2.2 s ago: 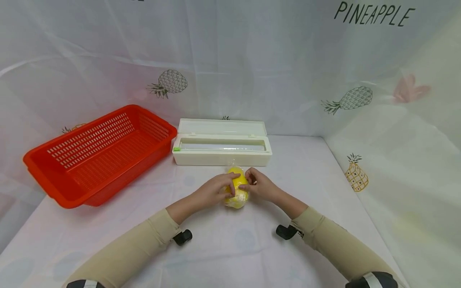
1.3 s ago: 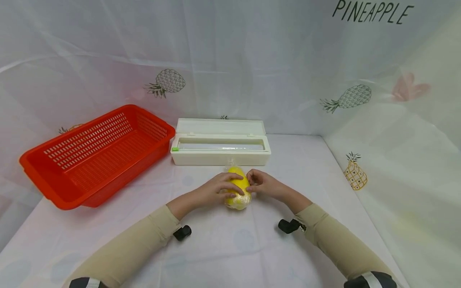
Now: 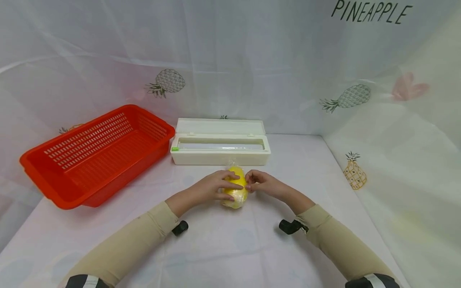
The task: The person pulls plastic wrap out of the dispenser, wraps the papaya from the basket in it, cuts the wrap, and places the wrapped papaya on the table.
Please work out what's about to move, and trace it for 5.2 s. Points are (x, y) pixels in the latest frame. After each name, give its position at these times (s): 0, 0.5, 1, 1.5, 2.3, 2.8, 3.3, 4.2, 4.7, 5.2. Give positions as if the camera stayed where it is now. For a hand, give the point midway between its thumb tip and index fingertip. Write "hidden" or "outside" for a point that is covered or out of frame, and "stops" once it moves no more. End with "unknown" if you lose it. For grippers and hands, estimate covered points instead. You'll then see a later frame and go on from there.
yellow papaya in plastic wrap: (235, 187) (241, 185) (235, 189) (227, 190) (221, 184) stops
left hand: (238, 198) (239, 199) (225, 196) (215, 198) (222, 177) (223, 174) (224, 172) (224, 173) (225, 180) (225, 186)
right hand: (247, 187) (256, 181) (250, 175) (232, 181) (228, 176) (227, 191) (228, 209) (233, 214) (230, 216) (229, 217)

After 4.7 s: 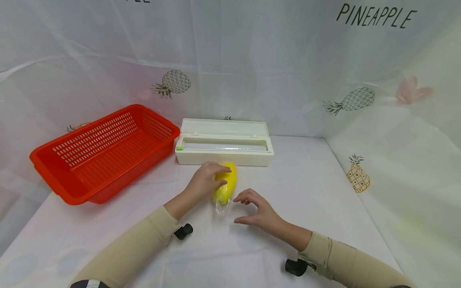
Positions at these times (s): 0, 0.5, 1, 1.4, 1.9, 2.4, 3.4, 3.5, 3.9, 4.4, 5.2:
left hand: (229, 180) (229, 186) (222, 206) (222, 208) (223, 203) (227, 193) (226, 188) (225, 190) (227, 193) (227, 185) (223, 183)
right hand: (234, 215) (233, 216) (227, 210) (230, 208) (228, 204) (235, 193) (236, 186) (235, 184) (233, 181) (228, 185) (228, 183)

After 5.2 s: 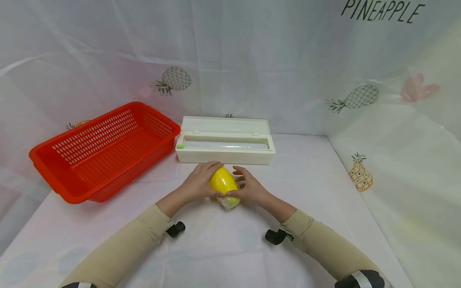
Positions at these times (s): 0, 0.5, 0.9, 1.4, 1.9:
yellow papaya in plastic wrap: (225, 186) (226, 185) (224, 185) (224, 171) (222, 170)
left hand: (224, 182) (226, 180) (224, 180) (210, 163) (210, 163)
right hand: (229, 182) (231, 178) (231, 177) (237, 172) (234, 170)

